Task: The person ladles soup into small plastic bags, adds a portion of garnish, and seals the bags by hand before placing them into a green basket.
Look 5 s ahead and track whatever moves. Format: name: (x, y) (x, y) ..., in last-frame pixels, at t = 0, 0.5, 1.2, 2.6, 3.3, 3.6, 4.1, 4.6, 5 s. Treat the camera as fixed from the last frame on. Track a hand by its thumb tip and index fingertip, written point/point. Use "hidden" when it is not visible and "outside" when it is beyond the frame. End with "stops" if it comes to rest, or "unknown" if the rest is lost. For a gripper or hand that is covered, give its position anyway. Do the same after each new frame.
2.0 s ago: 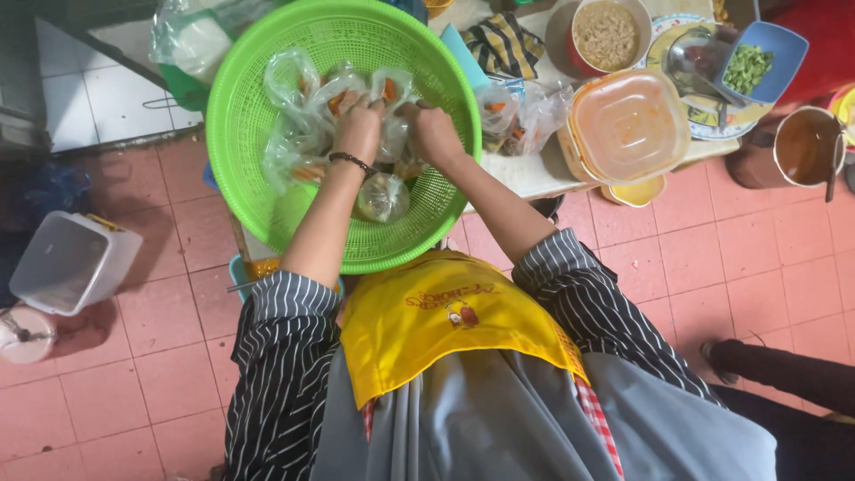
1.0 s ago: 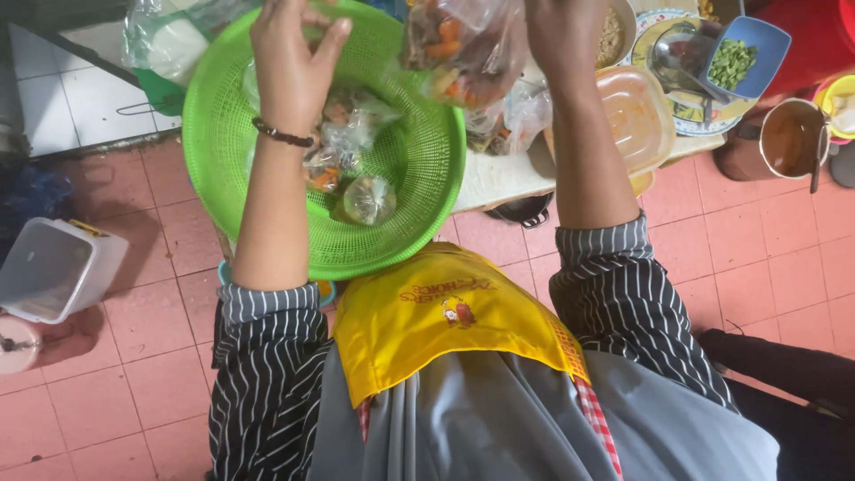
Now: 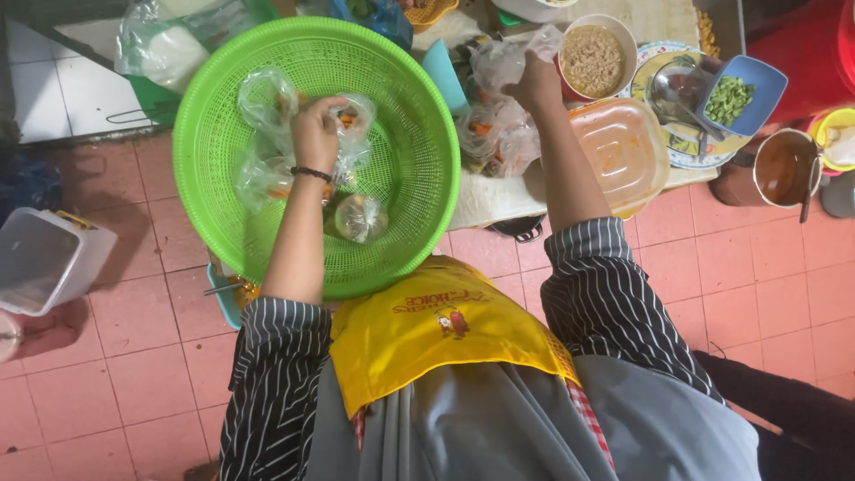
bunch of clear plastic bags with food: (508, 67) (506, 97) (506, 97) hidden hidden hidden hidden hidden hidden
small clear bag with carrot pieces: (347, 131) (442, 188) (534, 459) outside outside outside outside outside outside
left hand: (330, 120)/(343, 101) (436, 187)/(458, 168) (532, 427)/(556, 425) outside outside outside outside outside outside
right hand: (506, 92)/(532, 52) (468, 172)/(484, 154) outside outside outside outside outside outside outside

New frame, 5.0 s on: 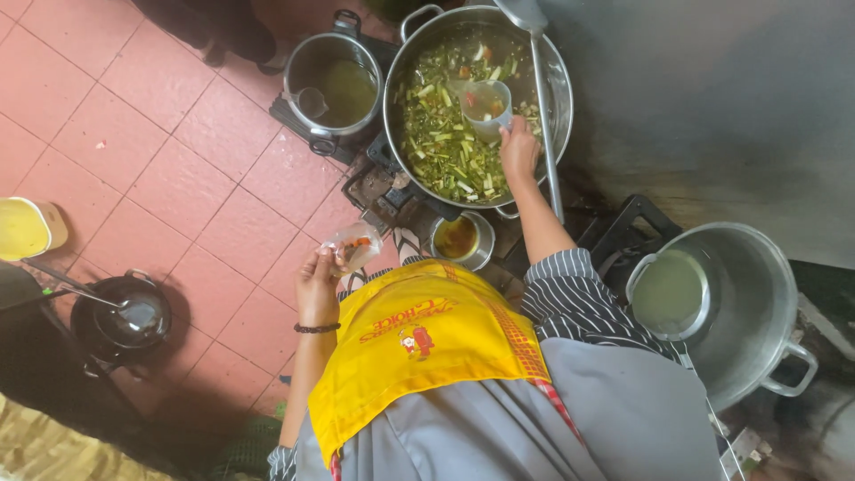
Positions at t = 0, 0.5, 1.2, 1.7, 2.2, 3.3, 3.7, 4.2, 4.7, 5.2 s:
small clear bag with carrot pieces: (353, 247) (347, 246) (358, 252) (365, 231) (391, 183) (441, 131) (458, 137) (454, 147) (444, 159) (445, 182)
clear plastic measuring cup: (486, 107) (494, 116) (501, 125) (507, 117) (510, 121) (481, 140) (492, 139) (486, 130) (511, 165) (504, 174)
left hand: (324, 249)/(335, 246) (317, 251)/(327, 248) (331, 254)/(341, 251) (339, 229)/(345, 226) (365, 179)/(370, 162) (454, 133)/(453, 104) (461, 136)/(468, 97) (460, 135)/(465, 98) (444, 157)/(449, 122) (444, 181)/(449, 151)
right hand: (501, 129)/(513, 124) (508, 140)/(519, 134) (506, 141)/(518, 132) (514, 151)/(526, 146) (518, 160)/(531, 154) (513, 163)/(520, 142) (505, 141)/(511, 128) (481, 134)/(488, 125) (528, 199)/(542, 191) (497, 214)/(525, 203)

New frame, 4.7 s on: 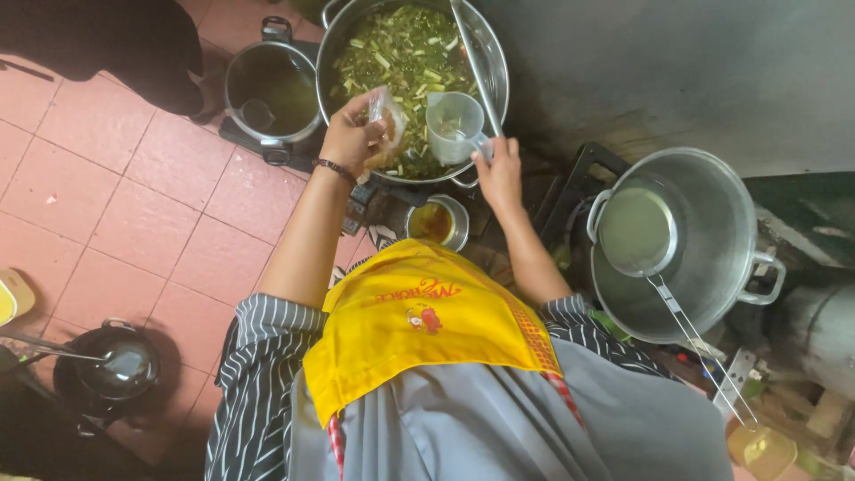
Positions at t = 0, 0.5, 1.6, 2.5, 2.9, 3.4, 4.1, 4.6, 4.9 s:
small clear bag with carrot pieces: (383, 130) (390, 153) (383, 163) (384, 167) (384, 165) (370, 175) (208, 200) outside outside
clear plastic measuring cup: (454, 126) (454, 141) (441, 148) (441, 148) (441, 148) (441, 148) (441, 148) (441, 148) hidden
left hand: (383, 127)/(380, 91) (388, 152)/(388, 121) (370, 150)/(372, 144) (354, 159)/(358, 153) (356, 158)/(359, 154) (367, 149)/(359, 143) (203, 187)/(211, 197) outside/(23, 443) outside
right hand: (477, 156)/(488, 144) (455, 181)/(479, 164) (391, 165)/(388, 146) (423, 142)/(402, 133) (418, 147)/(417, 139) (359, 174)/(357, 126) (110, 117)/(84, 88) outside outside

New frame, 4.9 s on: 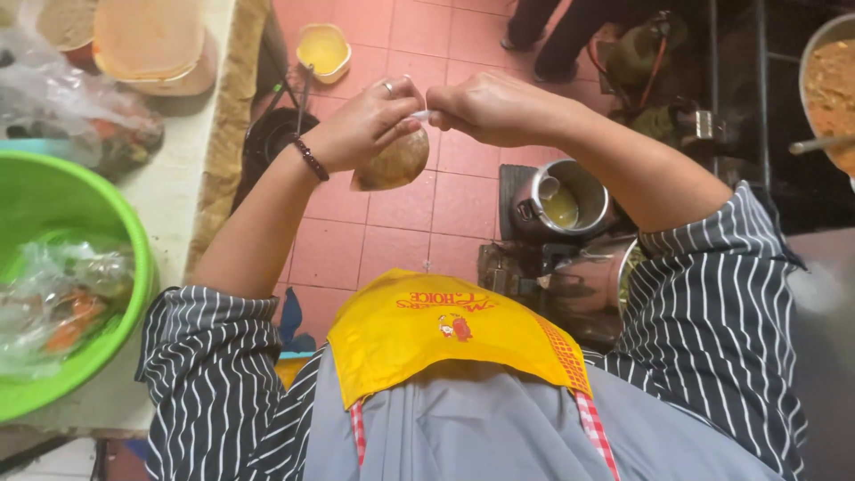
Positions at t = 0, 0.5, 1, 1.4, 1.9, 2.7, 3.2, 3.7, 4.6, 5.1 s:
small clear bag with carrot pieces: (393, 154) (260, 66) (180, 132) (158, 131) (176, 157) (194, 168) (193, 167) (157, 142) (70, 229) (70, 229)
knotted clear bag of soup: (110, 271) (110, 271) (110, 271) (110, 271) (110, 271) (110, 271) (110, 271) (110, 271) (98, 277) (73, 279)
left hand: (418, 124)/(425, 115) (217, 23)/(202, 12) (45, 16)/(26, 5) (93, 100)/(88, 104) (136, 150)/(138, 152) (159, 152)/(161, 156) (149, 144)/(151, 150) (145, 130)/(149, 132) (93, 282)/(97, 282) (87, 286)/(91, 286)
right hand: (436, 123)/(459, 117) (267, 91)/(271, 97) (52, 39)/(80, 48) (62, 79)/(63, 74) (103, 121)/(98, 106) (145, 134)/(141, 133) (145, 131)/(149, 131) (95, 106)/(104, 94) outside (8, 189)/(23, 183)

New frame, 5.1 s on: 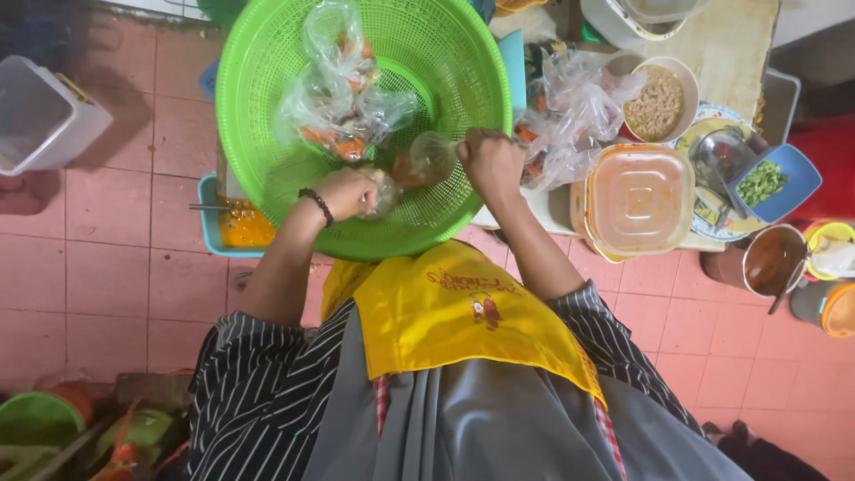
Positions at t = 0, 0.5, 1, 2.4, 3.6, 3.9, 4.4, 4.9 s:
small clear bag with meat pieces: (385, 114) (385, 114) (381, 106) outside outside outside stops
knotted clear bag of soup: (375, 192) (380, 184) (384, 172) hidden hidden hidden hidden hidden
left hand: (369, 205)/(368, 211) (386, 189)/(387, 192) (384, 111)/(380, 106) outside outside outside stops
right hand: (467, 142)/(474, 149) (447, 183)/(460, 190) (459, 209)/(468, 216) outside outside outside outside outside

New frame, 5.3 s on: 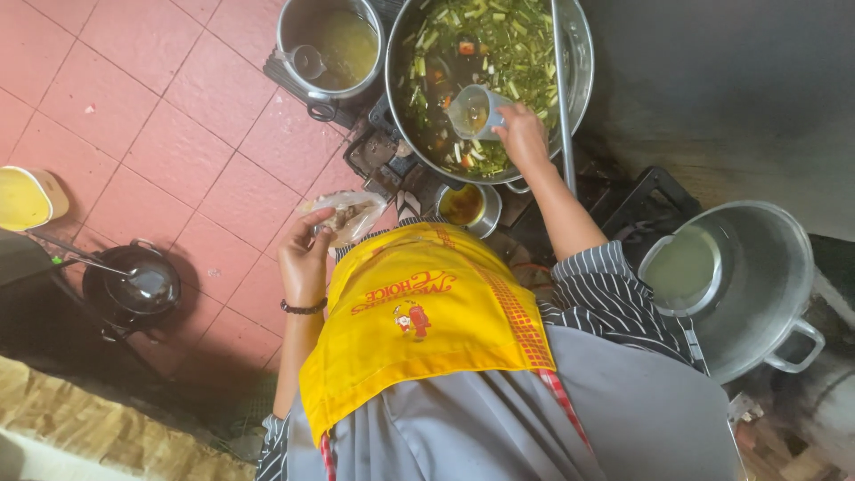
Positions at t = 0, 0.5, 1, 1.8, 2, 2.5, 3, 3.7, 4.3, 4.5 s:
clear plastic measuring cup: (476, 112) (439, 133) (445, 84) (473, 135) (476, 137) (458, 144) (487, 120) (512, 116) (520, 114) (521, 113)
small clear bag with meat pieces: (346, 216) (350, 217) (347, 224) (355, 235) (351, 238) (351, 234) (368, 206) (384, 171) (402, 141) (411, 119)
left hand: (327, 230)/(328, 212) (330, 232)/(331, 212) (331, 240)/(331, 222) (337, 251)/(337, 233) (334, 256)/(333, 237) (335, 250)/(335, 231) (349, 223)/(348, 198) (362, 188)/(357, 155) (385, 155)/(379, 117) (401, 135)/(396, 95)
right hand: (494, 130)/(497, 111) (466, 150)/(471, 134) (462, 116)/(469, 106) (480, 142)/(483, 137) (477, 143)/(479, 142) (486, 161)/(490, 149) (509, 145)/(518, 133) (529, 139)/(543, 124) (535, 141)/(551, 125) (537, 141)/(553, 123)

